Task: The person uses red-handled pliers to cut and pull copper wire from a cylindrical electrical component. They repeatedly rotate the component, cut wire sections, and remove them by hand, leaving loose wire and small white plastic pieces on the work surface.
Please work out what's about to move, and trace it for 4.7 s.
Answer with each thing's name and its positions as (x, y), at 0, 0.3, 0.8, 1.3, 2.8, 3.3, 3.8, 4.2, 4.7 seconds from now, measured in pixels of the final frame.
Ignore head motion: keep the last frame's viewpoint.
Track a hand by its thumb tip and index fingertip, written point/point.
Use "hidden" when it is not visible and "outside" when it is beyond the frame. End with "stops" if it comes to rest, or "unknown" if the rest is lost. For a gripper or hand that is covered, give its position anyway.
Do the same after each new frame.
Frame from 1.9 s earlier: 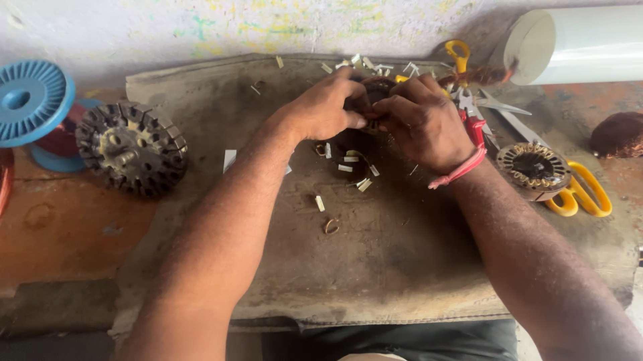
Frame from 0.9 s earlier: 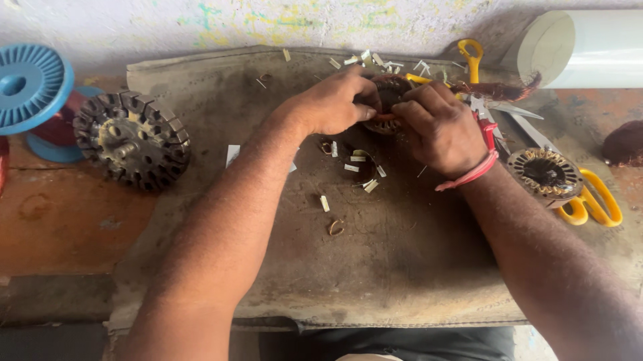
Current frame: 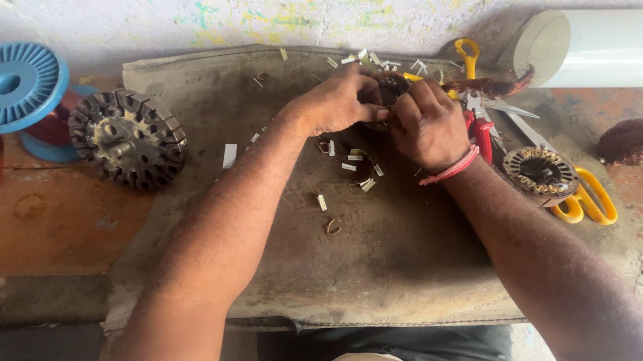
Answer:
small motor stator with copper windings: (389, 98) (390, 98) (390, 101) (391, 100) (393, 99) (403, 102) (391, 106) (395, 101) (397, 99)
red-handled pliers: (479, 126) (479, 126) (479, 126) (479, 126) (479, 126) (479, 126) (479, 126) (494, 132) (512, 153)
left hand: (389, 118)/(376, 111) (390, 115)/(380, 105) (390, 112)/(372, 113) (397, 115)/(381, 56) (397, 98)/(388, 38) (390, 139)/(418, 50) (378, 143)/(408, 56) (386, 142)/(395, 66) (392, 136)/(399, 60)
right hand: (395, 116)/(404, 112) (398, 116)/(393, 111) (407, 134)/(399, 128) (408, 122)/(410, 109) (412, 125)/(419, 115) (456, 111)/(450, 107) (456, 122)/(476, 115) (452, 145)/(478, 133) (523, 129)/(483, 108)

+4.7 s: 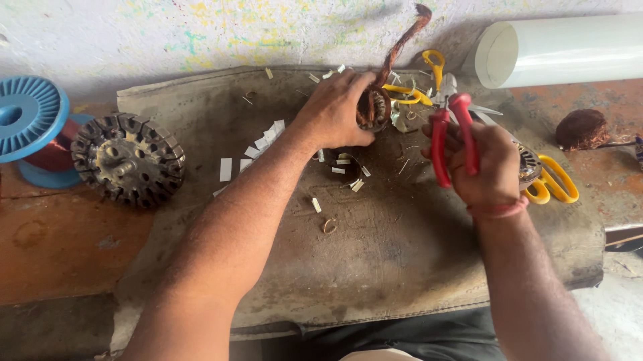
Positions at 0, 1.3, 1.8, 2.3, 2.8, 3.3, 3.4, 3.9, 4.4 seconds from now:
small motor stator with copper windings: (372, 108) (368, 83) (359, 82) (352, 81) (359, 77) (356, 82) (356, 84) (351, 93) (367, 115)
red-handled pliers: (451, 125) (402, 121) (399, 122) (370, 127) (370, 126) (375, 124) (376, 130) (393, 132) (424, 105)
left hand: (371, 142)/(370, 74) (370, 116)/(362, 41) (352, 70)/(300, 36) (343, 68)/(340, 49) (341, 74)/(348, 49) (340, 79)/(340, 59) (341, 79)/(348, 55) (345, 81)/(350, 60) (369, 106)/(372, 97)
right hand: (480, 125)/(446, 110) (400, 149)/(409, 125) (400, 141)/(412, 117) (394, 144)/(401, 125) (398, 158)/(395, 143) (406, 152)/(399, 127) (399, 158)/(393, 139) (418, 174)/(409, 160) (443, 127)/(431, 117)

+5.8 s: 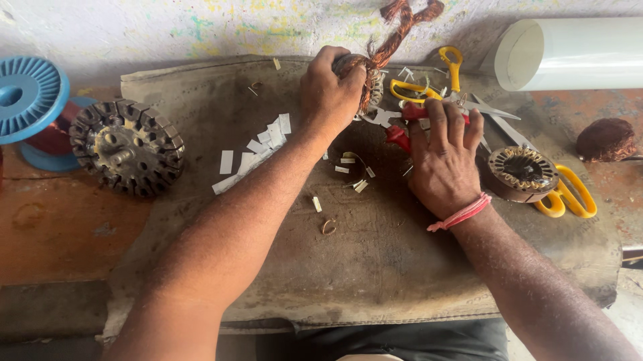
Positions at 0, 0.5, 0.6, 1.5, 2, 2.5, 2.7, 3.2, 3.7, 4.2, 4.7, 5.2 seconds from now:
small motor stator with copper windings: (362, 85) (368, 86) (372, 86) (361, 73) (365, 78) (372, 79) (378, 78) (377, 82) (384, 95) (361, 94) (360, 113) (361, 113)
red-handled pliers: (403, 126) (402, 138) (405, 140) (410, 122) (412, 124) (409, 136) (417, 137) (419, 143) (462, 114) (434, 117) (426, 134) (426, 134)
left hand: (359, 67)/(348, 57) (361, 73)/(366, 58) (367, 78)/(379, 56) (348, 58)/(348, 48) (355, 63)/(350, 51) (363, 70)/(371, 46) (367, 70)/(384, 42) (367, 69)/(376, 53) (378, 86)/(381, 69) (361, 76)/(356, 62) (362, 102)/(366, 82) (354, 107)/(352, 67)
right hand: (420, 152)/(412, 111) (395, 164)/(401, 139) (401, 171)/(404, 149) (424, 150)/(415, 105) (419, 153)/(416, 121) (400, 163)/(413, 151) (409, 166)/(400, 147) (422, 168)/(404, 151) (478, 133)/(446, 111) (429, 152)/(440, 134) (417, 110)/(445, 60) (422, 81)/(436, 90)

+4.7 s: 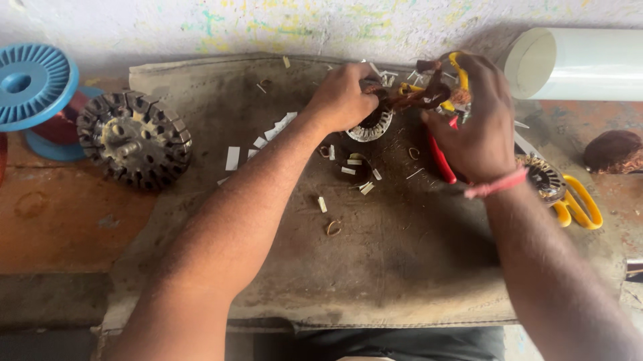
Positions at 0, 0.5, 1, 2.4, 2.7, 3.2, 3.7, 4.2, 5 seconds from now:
small motor stator with copper windings: (370, 112) (371, 111) (378, 109) (383, 106) (382, 106) (390, 110) (385, 112) (382, 110) (393, 112)
left hand: (373, 101)/(377, 81) (364, 106)/(363, 65) (363, 104)/(368, 76) (367, 86)/(372, 74) (371, 100)/(389, 60) (386, 105)/(396, 78) (381, 89)/(391, 83) (382, 100)/(364, 63) (377, 106)/(386, 77)
right hand: (428, 111)/(460, 61) (435, 82)/(449, 91) (427, 118)/(421, 124) (433, 86)/(422, 107) (450, 88)/(436, 91) (420, 120)/(429, 102) (409, 146)/(410, 129) (430, 145)/(418, 118) (433, 81)/(441, 81)

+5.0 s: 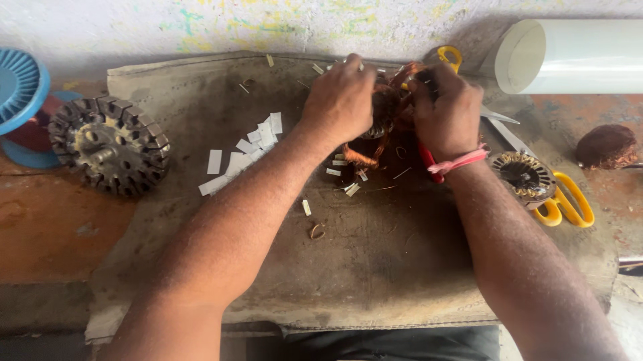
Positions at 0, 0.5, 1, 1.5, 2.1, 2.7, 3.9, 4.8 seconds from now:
small motor stator with copper windings: (378, 111) (372, 109) (373, 108) (366, 112) (364, 103) (363, 110) (356, 106) (368, 104)
red-handled pliers: (428, 148) (428, 148) (428, 148) (428, 148) (423, 138) (519, 156) (435, 114) (413, 169)
left hand: (362, 105)/(370, 76) (357, 109)/(356, 68) (349, 107)/(359, 68) (367, 80)/(361, 69) (361, 144)/(351, 143) (405, 96)/(388, 95) (440, 109)/(442, 123) (367, 98)/(370, 77)
right hand: (415, 80)/(424, 80) (421, 129)/(426, 115) (424, 92)/(430, 93) (440, 112)/(453, 120) (419, 151)/(459, 119) (525, 138)/(529, 135) (497, 102)/(458, 145) (443, 172)/(430, 170)

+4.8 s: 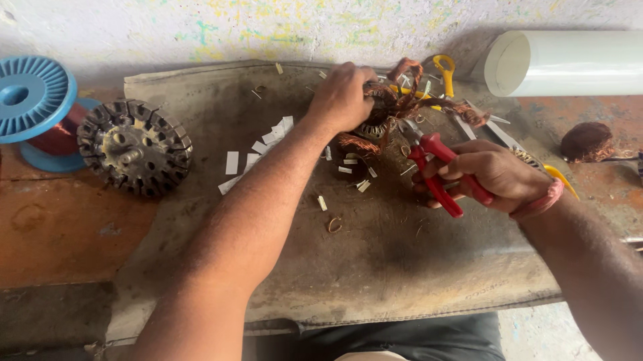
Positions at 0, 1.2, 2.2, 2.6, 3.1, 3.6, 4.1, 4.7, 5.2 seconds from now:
small motor stator with copper windings: (375, 110) (378, 106) (367, 124) (379, 111) (375, 116) (377, 98) (385, 95) (366, 116) (361, 120)
red-handled pliers: (432, 156) (420, 156) (427, 150) (420, 169) (425, 164) (449, 152) (423, 155) (417, 148) (522, 113)
left hand: (372, 106)/(375, 87) (376, 108)/(379, 83) (385, 118)/(389, 111) (372, 107)/(378, 85) (370, 109)/(371, 81) (371, 93)/(374, 80) (383, 99)/(378, 90) (378, 102)/(381, 94) (361, 98)/(363, 63)
right hand: (448, 168)/(434, 169) (421, 163)/(418, 171) (436, 157)/(433, 146) (435, 183)/(423, 182) (437, 194)/(437, 172) (445, 183)/(447, 171) (428, 187)/(424, 189) (426, 175)/(432, 152) (483, 138)/(501, 131)

